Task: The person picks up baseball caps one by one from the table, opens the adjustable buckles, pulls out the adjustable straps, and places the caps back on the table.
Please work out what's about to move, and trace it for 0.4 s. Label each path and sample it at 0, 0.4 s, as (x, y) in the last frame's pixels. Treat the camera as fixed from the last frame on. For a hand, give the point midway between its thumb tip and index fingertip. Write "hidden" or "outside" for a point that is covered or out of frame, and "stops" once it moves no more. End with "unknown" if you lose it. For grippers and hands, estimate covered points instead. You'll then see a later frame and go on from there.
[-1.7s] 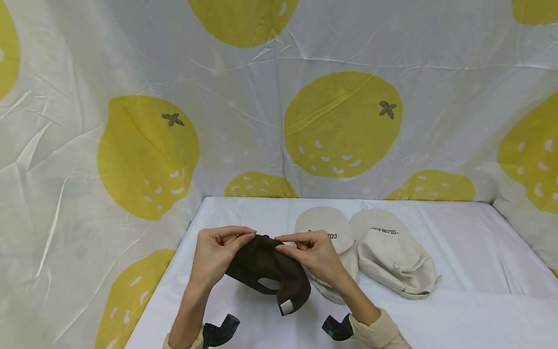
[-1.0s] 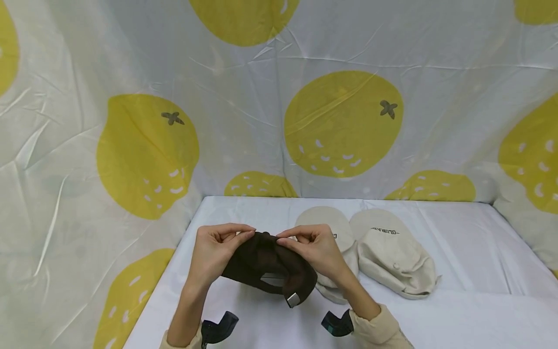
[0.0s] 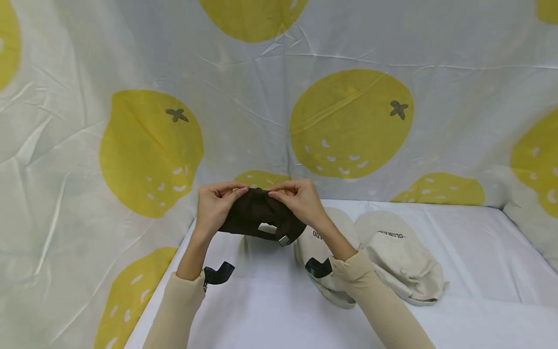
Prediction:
dark brown baseball cap: (259, 213) (257, 228)
left hand: (241, 189) (239, 206)
right hand: (262, 194) (259, 210)

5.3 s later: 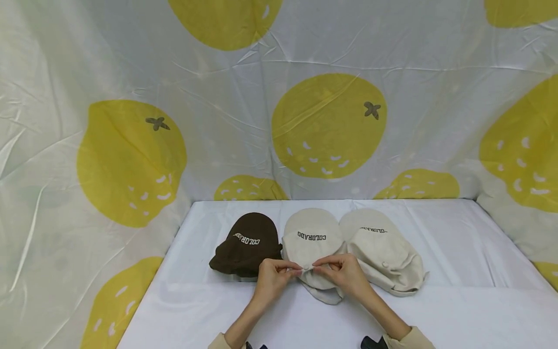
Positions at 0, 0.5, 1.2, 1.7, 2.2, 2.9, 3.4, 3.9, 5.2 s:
beige baseball cap: (313, 251) (312, 254) (313, 264) (315, 271) (317, 276) (313, 274) (308, 267) (300, 265) (307, 262)
left hand: (297, 273) (294, 269) (293, 263) (295, 257) (299, 247) (296, 239) (287, 231) stops
right hand: (308, 269) (306, 268) (308, 265) (312, 260) (315, 249) (314, 244) (315, 252) (297, 260) (311, 251)

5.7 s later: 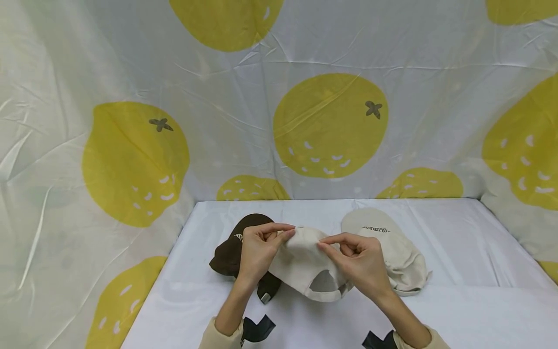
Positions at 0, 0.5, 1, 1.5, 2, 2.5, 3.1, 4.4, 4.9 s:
beige baseball cap: (310, 261) (310, 251) (309, 243) (309, 242) (308, 240) (308, 238) (304, 240) stops
left hand: (289, 231) (300, 248) (312, 269) (316, 270) (311, 262) (301, 248) (291, 241) (280, 232) (281, 233)
right hand: (315, 248) (314, 234) (312, 221) (314, 219) (313, 217) (321, 218) (328, 234) (314, 250) (314, 254)

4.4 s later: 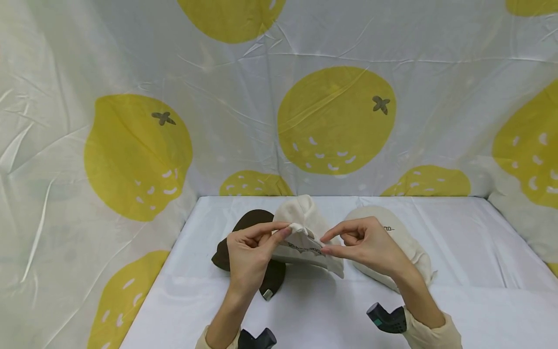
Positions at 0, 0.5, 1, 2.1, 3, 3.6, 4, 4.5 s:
left hand: (283, 231) (285, 231) (283, 231) (282, 230) (291, 241) (293, 243) (302, 240) (317, 238)
right hand: (318, 249) (318, 253) (317, 254) (325, 238) (339, 221) (336, 225) (332, 229) (327, 233)

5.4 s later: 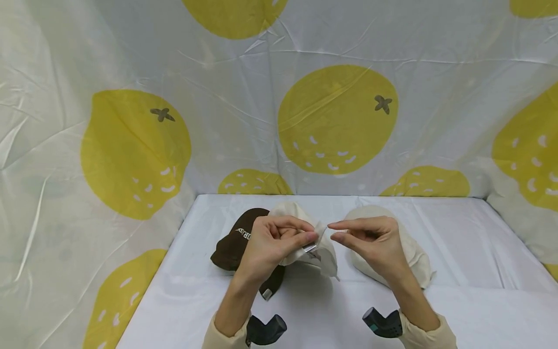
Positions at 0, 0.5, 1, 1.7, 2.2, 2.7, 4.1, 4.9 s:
left hand: (310, 237) (299, 234) (303, 241) (307, 243) (311, 249) (307, 249) (298, 238) (276, 221)
right hand: (327, 235) (313, 246) (313, 248) (306, 256) stops

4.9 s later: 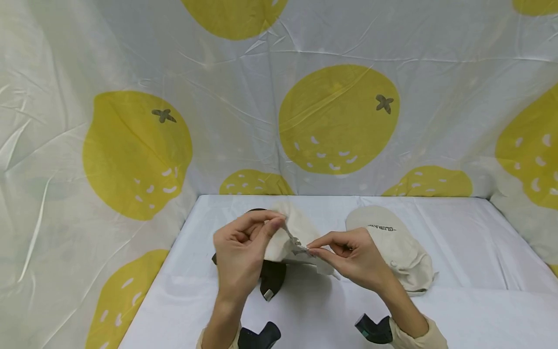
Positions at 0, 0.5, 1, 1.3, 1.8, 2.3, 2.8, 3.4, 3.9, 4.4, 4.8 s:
left hand: (276, 221) (239, 213) (248, 216) (256, 219) (263, 223) (266, 229) (275, 236) (277, 238) (261, 221) (251, 209) (251, 204)
right hand: (306, 256) (299, 258) (301, 253) (300, 248) (294, 252) (292, 249) (295, 247) (293, 249) (300, 244) (307, 236) (313, 230)

